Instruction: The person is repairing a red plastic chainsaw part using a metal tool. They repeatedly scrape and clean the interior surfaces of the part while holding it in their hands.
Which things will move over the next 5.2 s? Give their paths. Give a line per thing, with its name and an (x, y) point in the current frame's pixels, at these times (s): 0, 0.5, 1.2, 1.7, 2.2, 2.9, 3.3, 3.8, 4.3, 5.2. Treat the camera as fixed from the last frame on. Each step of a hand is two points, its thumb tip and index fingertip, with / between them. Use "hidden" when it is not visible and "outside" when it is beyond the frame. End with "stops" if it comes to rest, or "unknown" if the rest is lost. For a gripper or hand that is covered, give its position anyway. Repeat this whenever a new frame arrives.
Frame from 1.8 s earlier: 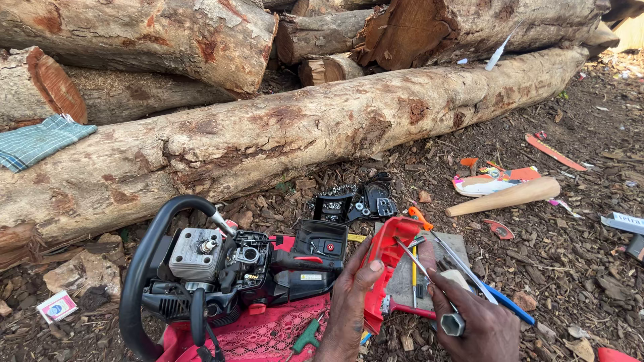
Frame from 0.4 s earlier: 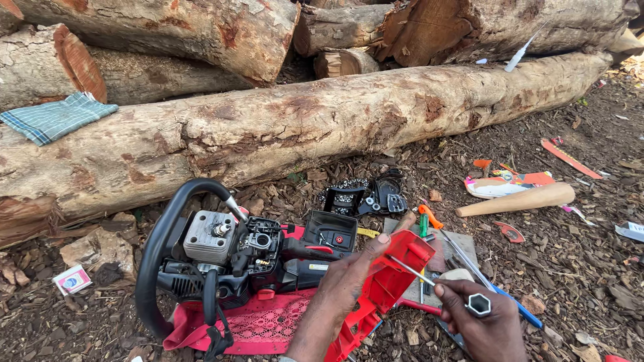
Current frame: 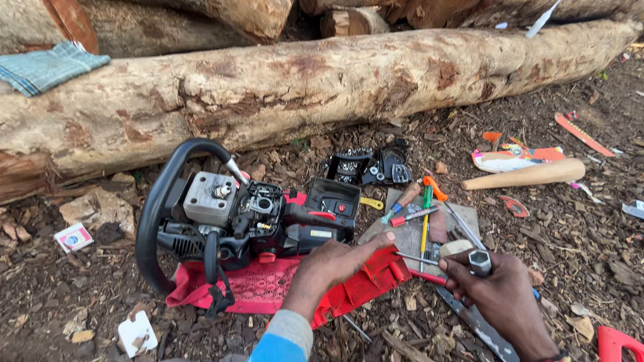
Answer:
red plastic chainsaw cover: (364, 285) (355, 291) (356, 292) (352, 291) (352, 290) (353, 293) stops
metal socket wrench screwdriver: (448, 264) (418, 271) (417, 279) (404, 276) (423, 276) (423, 277) (427, 275) (425, 276) (406, 280) (412, 284)
left hand: (389, 237)/(349, 257) (384, 243)/(345, 266) (389, 248)/(350, 268) (384, 242)/(344, 262) (388, 241)/(349, 255) (393, 245)/(353, 258) (400, 254)/(356, 258) stops
right hand: (444, 265)/(444, 267) (419, 273)/(423, 276) (416, 278)/(418, 286) (410, 282)/(407, 279) (421, 274)/(420, 283) (426, 273)/(420, 276) (429, 271)/(427, 276) (427, 272)/(424, 279) (402, 282)/(404, 287) (407, 282)/(404, 288)

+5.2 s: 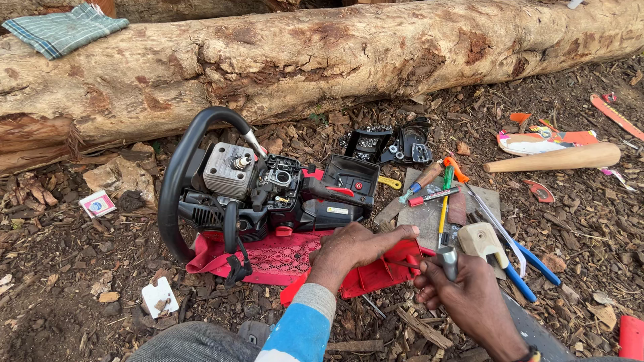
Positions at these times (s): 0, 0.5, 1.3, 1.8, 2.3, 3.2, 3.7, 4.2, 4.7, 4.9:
red plastic chainsaw cover: (366, 275) (364, 267) (368, 273) (368, 269) (365, 267) (357, 261) (356, 260) (356, 260) (360, 263) (361, 265)
metal socket wrench screwdriver: (428, 265) (440, 261) (435, 263) (443, 263) (425, 267) (421, 259) (418, 261) (417, 256) (410, 261) (411, 260)
left hand: (416, 236)/(367, 245) (407, 223)/(358, 237) (420, 233)/(370, 240) (417, 227)/(360, 231) (410, 222)/(363, 236) (370, 195)/(360, 210) (364, 194)/(357, 213) (367, 197)/(356, 218) (375, 201)/(356, 233) (376, 202)/(355, 234)
right hand: (422, 263)/(419, 269) (441, 258)/(436, 265) (432, 257)/(428, 264) (439, 263)/(435, 271) (425, 266)/(424, 272) (430, 289)/(419, 249) (423, 282)/(418, 252) (424, 283)/(419, 250) (424, 301)/(413, 252) (422, 301)/(413, 250)

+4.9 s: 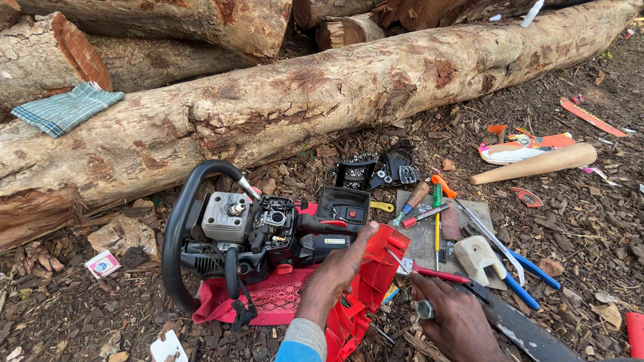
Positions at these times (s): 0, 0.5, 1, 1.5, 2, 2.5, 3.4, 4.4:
metal socket wrench screwdriver: (413, 280) (415, 279) (416, 276) (423, 282) (417, 284) (436, 275) (440, 275) (421, 280)
left hand: (370, 226)/(356, 259) (373, 226)/(366, 263) (373, 224)/(360, 254) (369, 224)/(358, 251) (371, 223)/(362, 253) (381, 231)/(368, 265) (385, 229)/(367, 274) (375, 223)/(364, 257)
right hand: (430, 320)/(413, 269) (423, 304)/(416, 269) (425, 298)/(418, 270) (422, 288)/(417, 270) (421, 297)/(417, 274) (431, 274)/(430, 281) (435, 275)/(437, 284) (422, 287)/(418, 276)

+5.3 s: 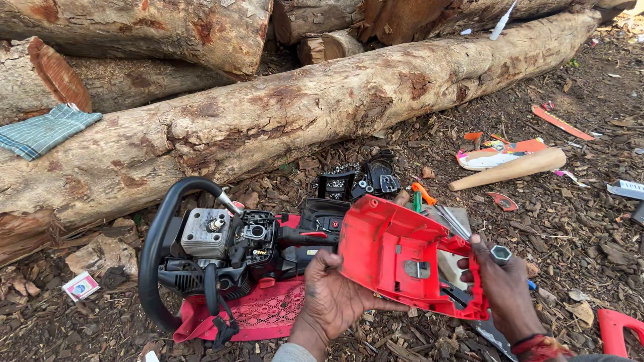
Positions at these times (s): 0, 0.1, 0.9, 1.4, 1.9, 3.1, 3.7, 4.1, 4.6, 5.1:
red plastic chainsaw cover: (410, 257) (415, 267) (431, 304) (350, 203) (319, 187) (318, 187) (314, 183) (312, 183) (339, 175) (365, 179)
metal socket wrench screwdriver: (473, 237) (480, 230) (450, 205) (501, 228) (385, 300) (414, 270) (385, 273) (408, 271) (403, 298) (431, 271)
left hand: (336, 249)/(387, 231) (338, 254)/(387, 236) (395, 294)/(432, 308) (309, 226)/(370, 209) (287, 212)/(337, 175) (305, 209)/(345, 181) (303, 208)/(345, 180) (304, 207)/(339, 181) (329, 218)/(348, 174) (369, 231)/(363, 180)
right hand: (475, 239)/(464, 252) (481, 235)/(469, 238) (452, 214)/(453, 195) (507, 232)/(497, 223) (399, 324)/(390, 306) (419, 279)/(419, 265) (409, 288)/(399, 275) (418, 281)/(414, 263) (403, 295)/(402, 280) (432, 276)/(427, 271)

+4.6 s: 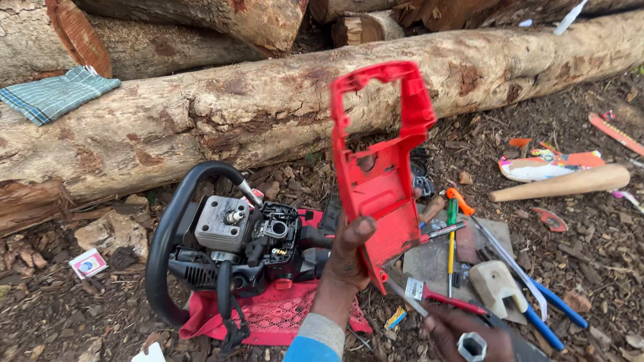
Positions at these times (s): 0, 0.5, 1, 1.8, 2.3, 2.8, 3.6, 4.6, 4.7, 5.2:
red plastic chainsaw cover: (380, 176) (410, 184) (427, 190) (416, 188) (430, 197) (432, 196) (432, 195) (391, 191) (398, 190) (384, 185)
metal socket wrench screwdriver: (431, 318) (466, 291) (461, 303) (461, 299) (454, 317) (447, 324) (451, 314) (444, 301) (439, 307) (441, 296)
left hand: (368, 227)/(388, 175) (414, 248)/(404, 183) (429, 264)/(412, 180) (418, 256)/(405, 185) (434, 267)/(420, 185) (435, 265)/(421, 180) (437, 267)/(422, 182) (357, 225)/(407, 208) (353, 224)/(414, 211) (347, 208)/(370, 193)
right hand: (432, 315)/(432, 297) (466, 298)/(461, 291) (458, 303)/(450, 293) (454, 304)/(446, 298) (444, 318)/(439, 305) (433, 318)/(436, 309) (447, 311)/(445, 299) (429, 323)/(428, 306) (437, 313)/(433, 297) (446, 307)/(445, 290)

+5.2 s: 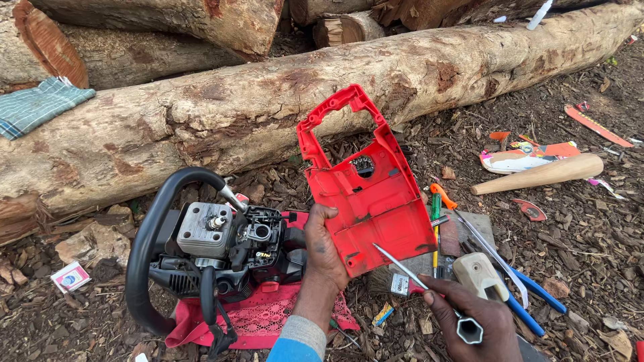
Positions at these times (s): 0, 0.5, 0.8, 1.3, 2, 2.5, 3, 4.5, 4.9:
red plastic chainsaw cover: (366, 183) (336, 178) (328, 183) (338, 189) (339, 190) (345, 188) (346, 190) (355, 189) (336, 184)
metal socket wrench screwdriver: (427, 290) (399, 314) (401, 316) (406, 316) (405, 318) (413, 306) (419, 311) (415, 305) (410, 314)
left hand: (331, 208)/(353, 192) (321, 201)/(313, 191) (317, 213)/(306, 197) (328, 221)/(314, 202) (343, 228)/(333, 211) (338, 230)/(322, 211) (340, 234)/(330, 215) (347, 232)/(340, 216) (333, 229)/(322, 206)
right hand: (431, 300)/(430, 283) (402, 325)/(405, 301) (407, 330)/(408, 310) (413, 321)/(408, 304) (411, 328)/(409, 313) (410, 315)/(414, 295) (420, 314)/(420, 296) (415, 314)/(417, 292) (410, 317)/(407, 293)

